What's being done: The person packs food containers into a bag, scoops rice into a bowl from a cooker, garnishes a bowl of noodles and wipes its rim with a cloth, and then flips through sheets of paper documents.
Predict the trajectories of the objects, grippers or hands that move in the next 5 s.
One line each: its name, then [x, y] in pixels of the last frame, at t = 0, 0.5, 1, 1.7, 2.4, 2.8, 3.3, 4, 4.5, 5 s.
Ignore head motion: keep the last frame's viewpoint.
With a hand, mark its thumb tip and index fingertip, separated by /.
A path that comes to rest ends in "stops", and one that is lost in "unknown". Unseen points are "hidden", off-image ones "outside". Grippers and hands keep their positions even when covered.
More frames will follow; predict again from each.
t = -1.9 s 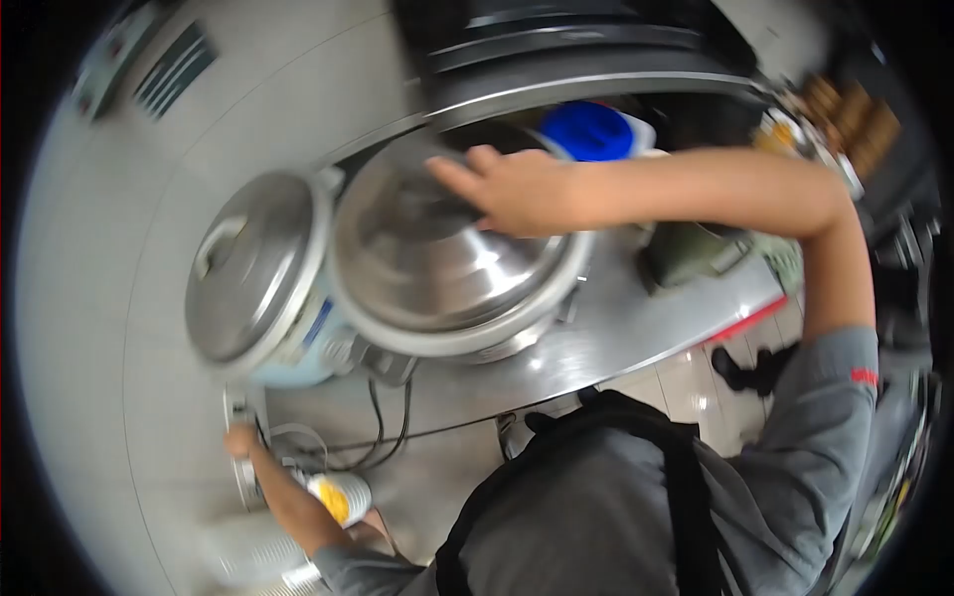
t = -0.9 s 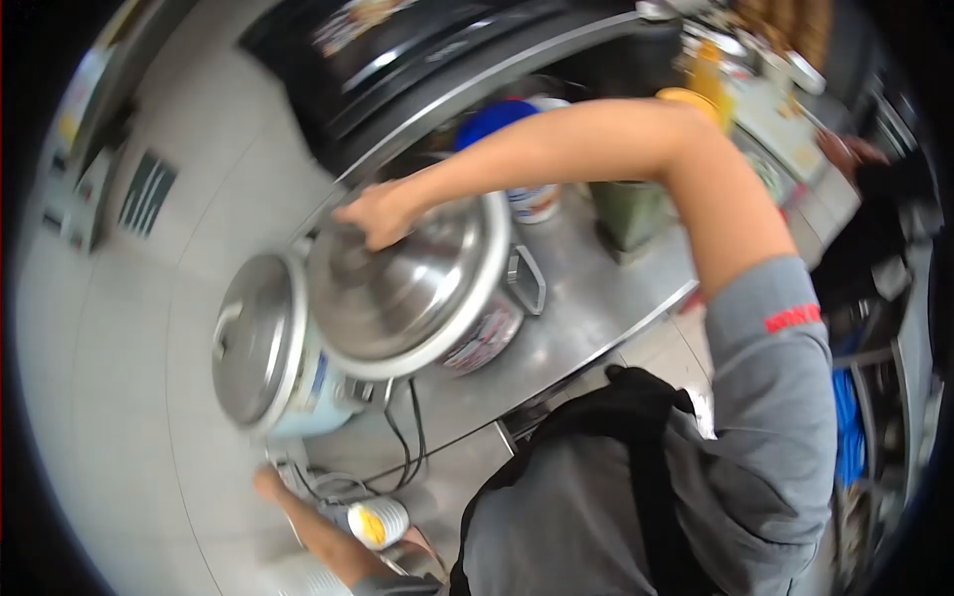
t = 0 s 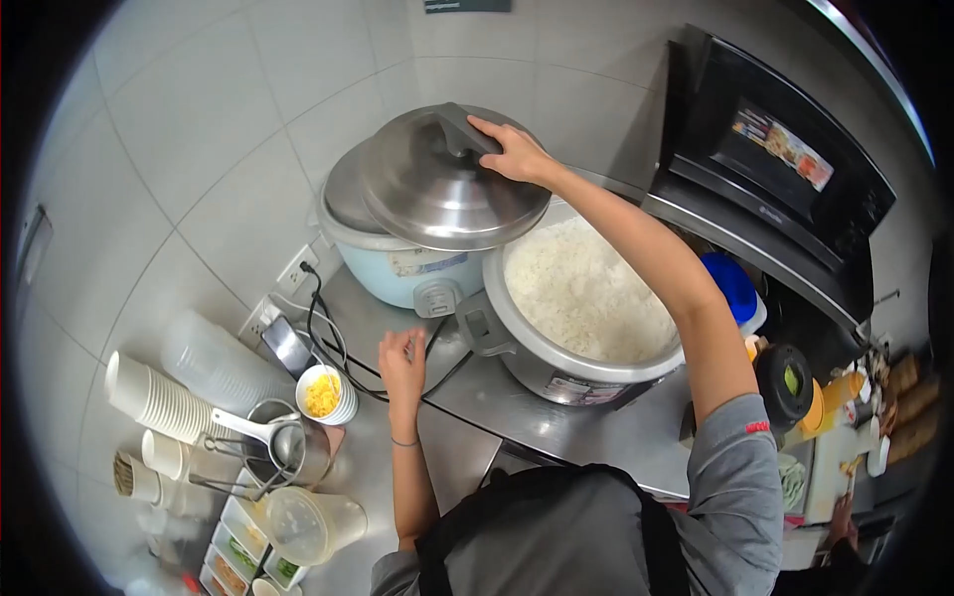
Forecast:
white plastic rice paddle: hidden hidden hidden hidden hidden hidden hidden [290, 439] [287, 373] [341, 340]
black power cord: [373, 392] [373, 392] [373, 392] [374, 375] [369, 359] [399, 379] [393, 382] [403, 382] stops
left hand: [421, 330]/[416, 328] [382, 284]/[371, 288] [376, 271]/[365, 280] [393, 377]/[350, 372] [359, 352]/[349, 341] [404, 376]/[399, 367] [406, 387]/[398, 384] [398, 510]/[374, 469] [337, 428]/[329, 419] [335, 413]/[324, 410]
right hand: [485, 159]/[474, 113] [467, 164]/[453, 119] [457, 163]/[452, 119] [331, 238]/[328, 234] [302, 273]/[316, 275] [300, 268]/[309, 265] [255, 320]/[256, 319] [307, 432]/[297, 424] [326, 392]/[320, 388] [367, 368]/[366, 357]

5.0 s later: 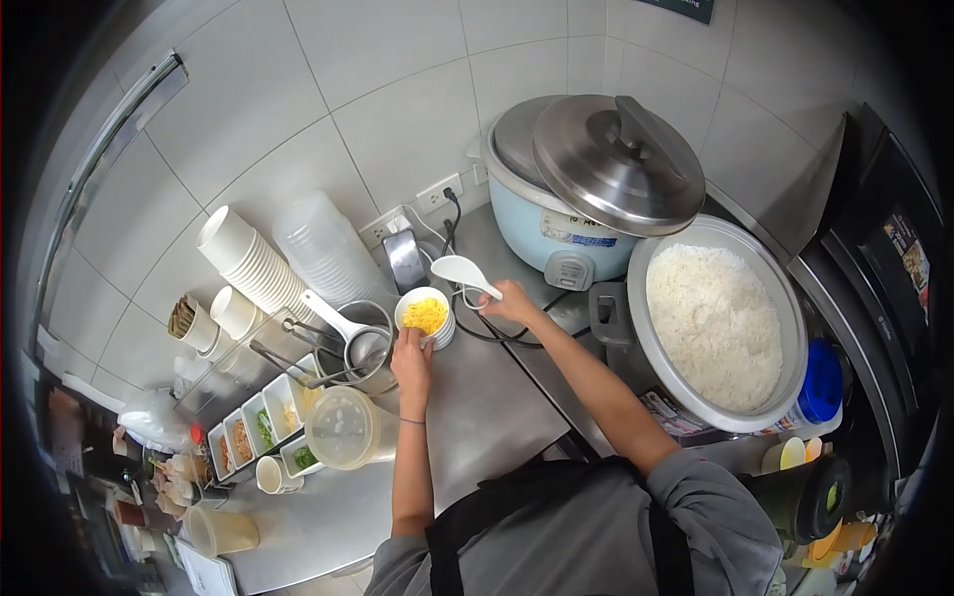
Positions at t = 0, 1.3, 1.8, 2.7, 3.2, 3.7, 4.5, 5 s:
white plastic rice paddle: [464, 274] [420, 273] [470, 193] [748, 266] [722, 265] [701, 318] [739, 312] [735, 262]
small white bowl of yellow garnish: [423, 314] [395, 350] [433, 321] stops
small white rice bowl: hidden [436, 324] [480, 270] [637, 275] [651, 282] [646, 278] [656, 274] [656, 277]
left hand: [429, 339]/[421, 332] [408, 382]/[402, 380] [441, 345]/[436, 342] [643, 302]/[599, 260] [663, 303]/[613, 271] [661, 299]/[606, 265] [677, 294]/[618, 256] [676, 299]/[619, 259]
right hand: [479, 310]/[481, 299] [454, 300]/[450, 287] [518, 253]/[517, 236] [763, 284]/[762, 276] [742, 271]/[742, 271] [726, 318]/[727, 315] [707, 310]/[710, 309] [749, 271]/[750, 272]

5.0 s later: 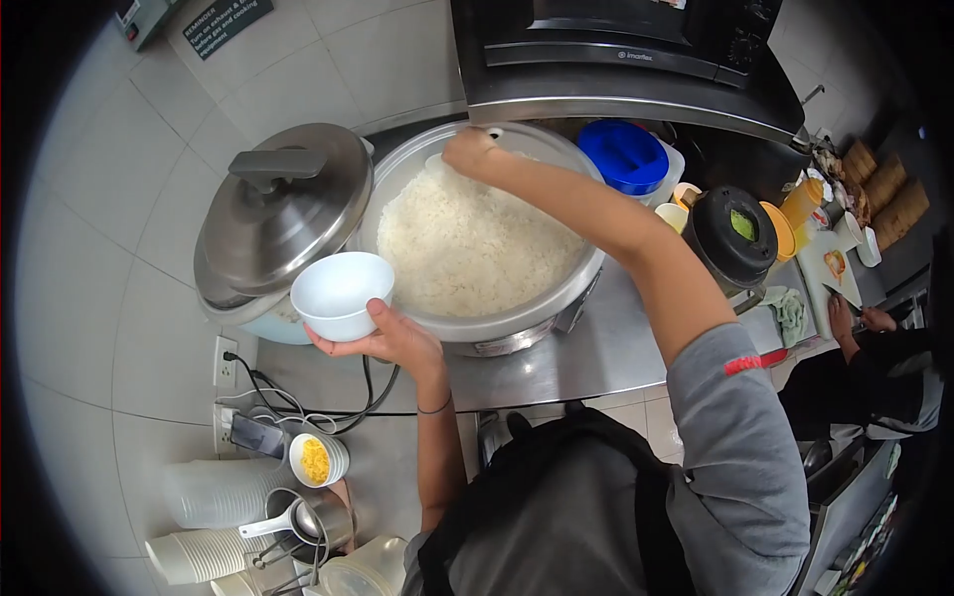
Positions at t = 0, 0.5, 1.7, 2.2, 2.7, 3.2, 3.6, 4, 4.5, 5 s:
white plastic rice paddle: [440, 164] [500, 227] [464, 188] [449, 160] [469, 283] [480, 224] [430, 202] [477, 258] [534, 264] [453, 181]
small white rice bowl: [343, 295] [345, 292] [400, 254] [412, 239] [397, 251] [382, 281] [420, 227] [411, 250] [399, 260] [445, 240]
left hand: [373, 293]/[308, 316] [378, 292]/[308, 318] [405, 252]/[346, 236] [359, 242]/[395, 214] [344, 267]/[376, 229] [341, 291]/[355, 256] [368, 220]/[401, 193] [358, 245]/[388, 220] [342, 269]/[375, 235] [398, 230]/[422, 207]
right hand: [457, 156]/[461, 155] [470, 246]/[474, 242] [491, 169]/[501, 165] [492, 160]/[485, 159] [484, 258]/[487, 257] [505, 206]/[520, 209] [488, 212]/[470, 198] [499, 230]/[490, 226] [553, 240]/[562, 236] [508, 185]/[495, 179]

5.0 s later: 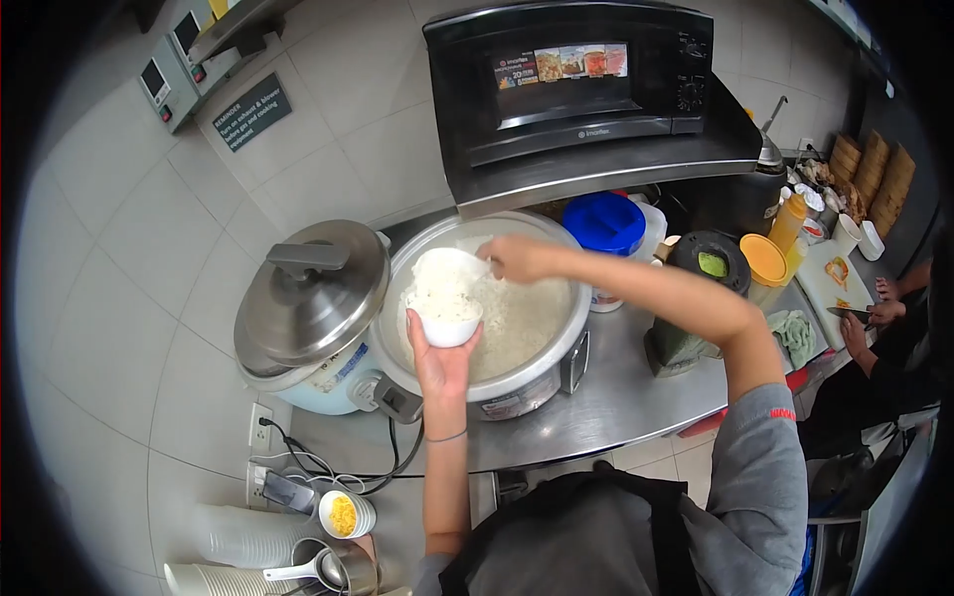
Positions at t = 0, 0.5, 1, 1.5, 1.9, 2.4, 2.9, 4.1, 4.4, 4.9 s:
white plastic rice paddle: [450, 270] [435, 289] [464, 339] [473, 336] [460, 277] [429, 288] [410, 302] [461, 309] [488, 335] [489, 353]
small white rice bowl: [446, 317] [440, 317] [414, 333] [387, 350] [415, 339] [423, 323] [413, 327] [383, 337] stops
right hand: [494, 268]/[485, 264] [493, 287]/[466, 268] [474, 320]/[470, 318] [494, 318]/[499, 316] [492, 270]/[497, 274] [494, 297]/[456, 276] [475, 307]/[445, 290] [483, 286]/[480, 286] [505, 314]/[502, 315] [506, 330]/[505, 329]

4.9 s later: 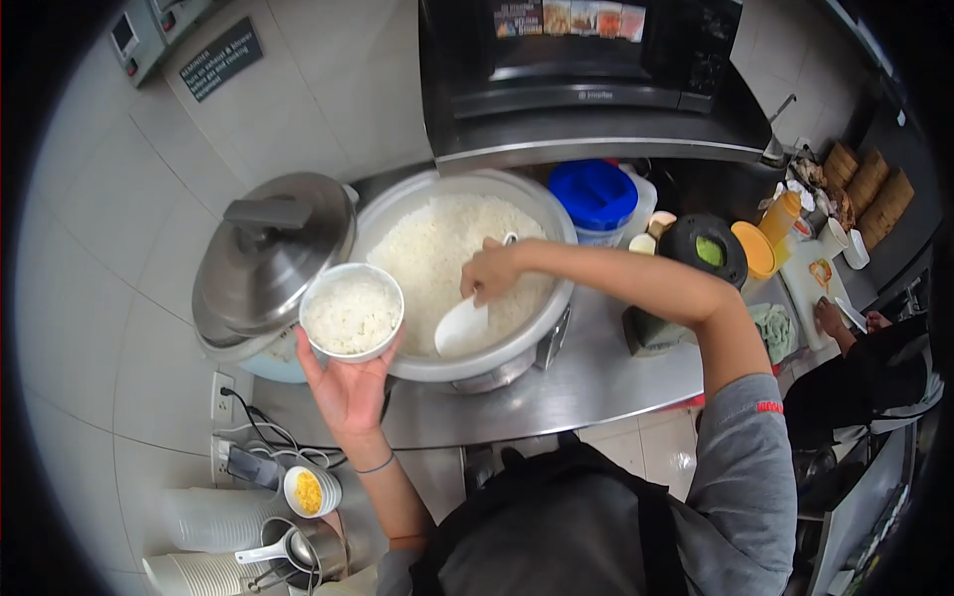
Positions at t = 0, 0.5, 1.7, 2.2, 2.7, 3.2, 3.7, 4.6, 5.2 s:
large steel lid with dark handle: [277, 252] [277, 252] [277, 252] [277, 252] [277, 252] [277, 252] [265, 259] [443, 268] [449, 273]
white plastic rice paddle: [462, 325] [426, 238] [492, 311] [423, 230] [392, 270] [299, 178] [249, 250] [428, 240] [279, 550]
small white rice bowl: [352, 311] [378, 311] [347, 334] [385, 309] [394, 296] [360, 337] [345, 537] outside outside
left hand: [295, 329]/[334, 291] [323, 317]/[355, 288] [294, 357]/[324, 317] [328, 320]/[361, 286] [341, 308]/[376, 270] [301, 374]/[341, 316] [295, 566]/[302, 513] outside outside
right hand: [482, 301]/[481, 299] [463, 234]/[474, 245] [505, 295]/[508, 286] [467, 241]/[468, 240] [470, 270]/[435, 250] [369, 215]/[345, 167] [281, 226]/[246, 208] [469, 245]/[447, 196] [287, 547]/[280, 542]

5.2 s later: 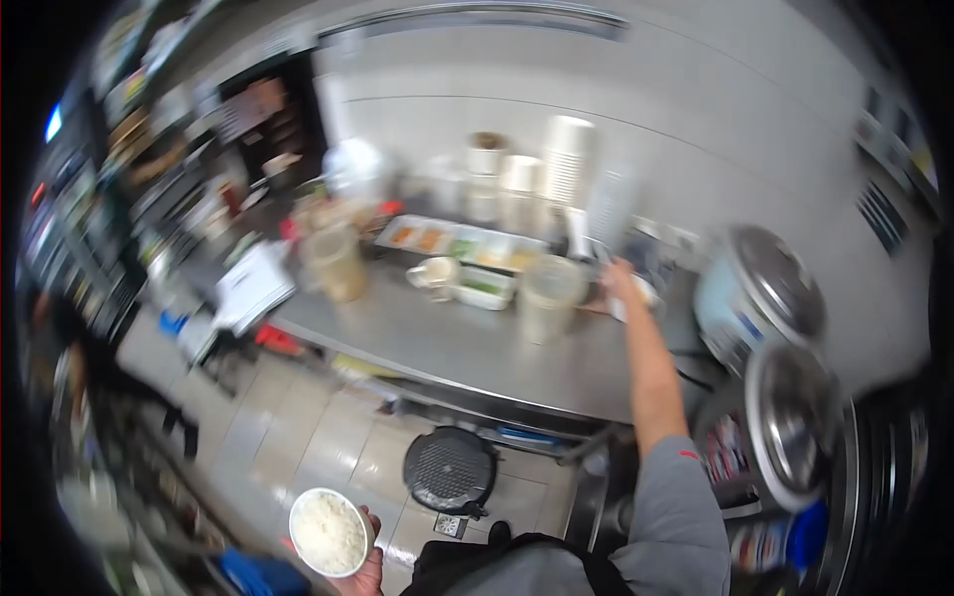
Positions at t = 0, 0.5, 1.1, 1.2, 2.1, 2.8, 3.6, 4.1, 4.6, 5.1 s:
small white rice bowl: [329, 532] [233, 507] [198, 385] [187, 370] [251, 206] [294, 173] stops
white paper documents in clear sleeve: [253, 285] [253, 285] [253, 285] [253, 285] [253, 285] [253, 285] [270, 297] [268, 300] [278, 306] [276, 311]
left hand: [288, 534]/[328, 498] [195, 504]/[216, 476] [172, 368]/[196, 369] [164, 355]/[186, 354] [194, 273]/[201, 263] [195, 262]/[202, 260] [225, 262]/[236, 264] [234, 274]/[242, 272] [235, 253]/[241, 248] [231, 262]/[235, 269]
right hand: [603, 262]/[603, 257] [435, 336]/[453, 312] [172, 394]/[166, 346] [165, 373]/[159, 330] [232, 208]/[246, 185] [272, 173]/[286, 154] [242, 307]/[249, 312] [259, 304]/[259, 305] [263, 301]/[265, 306] [251, 310]/[256, 307]

